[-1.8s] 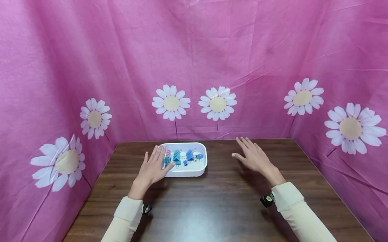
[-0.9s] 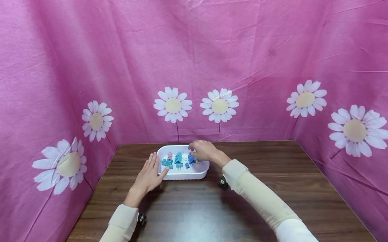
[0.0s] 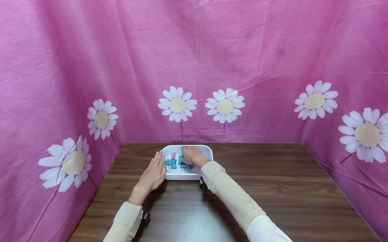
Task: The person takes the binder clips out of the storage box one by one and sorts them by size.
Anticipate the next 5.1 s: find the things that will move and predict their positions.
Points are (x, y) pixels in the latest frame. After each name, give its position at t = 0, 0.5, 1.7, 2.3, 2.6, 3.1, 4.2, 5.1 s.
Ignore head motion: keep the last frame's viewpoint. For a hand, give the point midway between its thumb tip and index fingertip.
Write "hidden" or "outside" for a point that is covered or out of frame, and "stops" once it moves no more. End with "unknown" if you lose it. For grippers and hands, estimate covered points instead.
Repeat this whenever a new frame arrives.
large teal binder clip: (181, 159) (179, 163) (180, 161) (186, 159) (188, 156) (196, 152) (215, 147) (224, 150)
right hand: (185, 158) (185, 162) (186, 160) (190, 155) (192, 152) (201, 149) (222, 145) (232, 148)

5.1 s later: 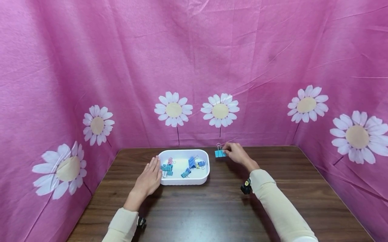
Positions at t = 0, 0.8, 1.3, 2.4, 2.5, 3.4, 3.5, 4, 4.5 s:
right hand: (227, 152) (228, 156) (230, 156) (208, 150) (204, 151) (175, 160) (173, 161) (169, 168) (169, 171)

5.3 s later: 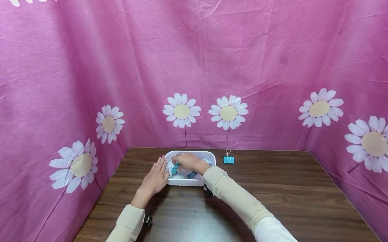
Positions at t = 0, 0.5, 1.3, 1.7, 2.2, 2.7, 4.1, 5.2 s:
large teal binder clip: (175, 168) (179, 166) (187, 164) (192, 163) (202, 160) (213, 155) (241, 154) (243, 160)
right hand: (179, 170) (181, 164) (190, 161) (196, 159) (207, 156) (219, 153) (250, 152) (251, 158)

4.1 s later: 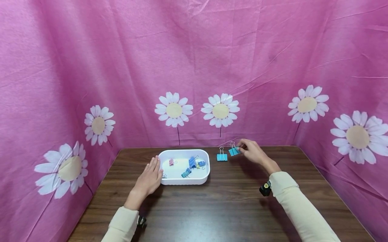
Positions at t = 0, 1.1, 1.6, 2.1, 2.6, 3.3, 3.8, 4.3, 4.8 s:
right hand: (242, 149) (243, 155) (243, 156) (241, 149) (219, 149) (194, 156) (193, 162) (195, 162) (197, 163)

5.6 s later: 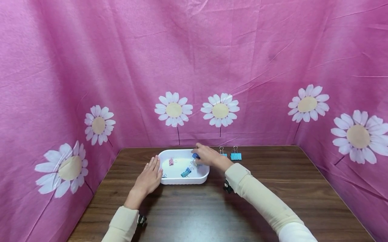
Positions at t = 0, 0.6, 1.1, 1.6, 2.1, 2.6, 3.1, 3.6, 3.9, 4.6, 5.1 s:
large blue binder clip: (195, 156) (200, 153) (203, 155) (210, 153) (221, 150) (231, 151) (237, 152) (243, 152) (246, 153) (249, 155) (250, 156)
right hand: (197, 158) (202, 157) (206, 152) (215, 148) (228, 147) (237, 147) (245, 149) (251, 149) (254, 150) (257, 152) (259, 154)

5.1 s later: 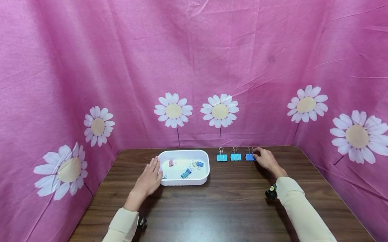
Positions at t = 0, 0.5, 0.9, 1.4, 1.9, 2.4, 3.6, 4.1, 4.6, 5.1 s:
pink binder clip: (171, 163) (171, 163) (171, 163) (171, 163) (171, 163) (171, 163) hidden (176, 167) (179, 166) (181, 164)
right hand: (259, 154) (256, 156) (258, 153) (243, 144) (209, 149) (180, 157) (180, 170) (179, 173) (180, 166) (183, 164)

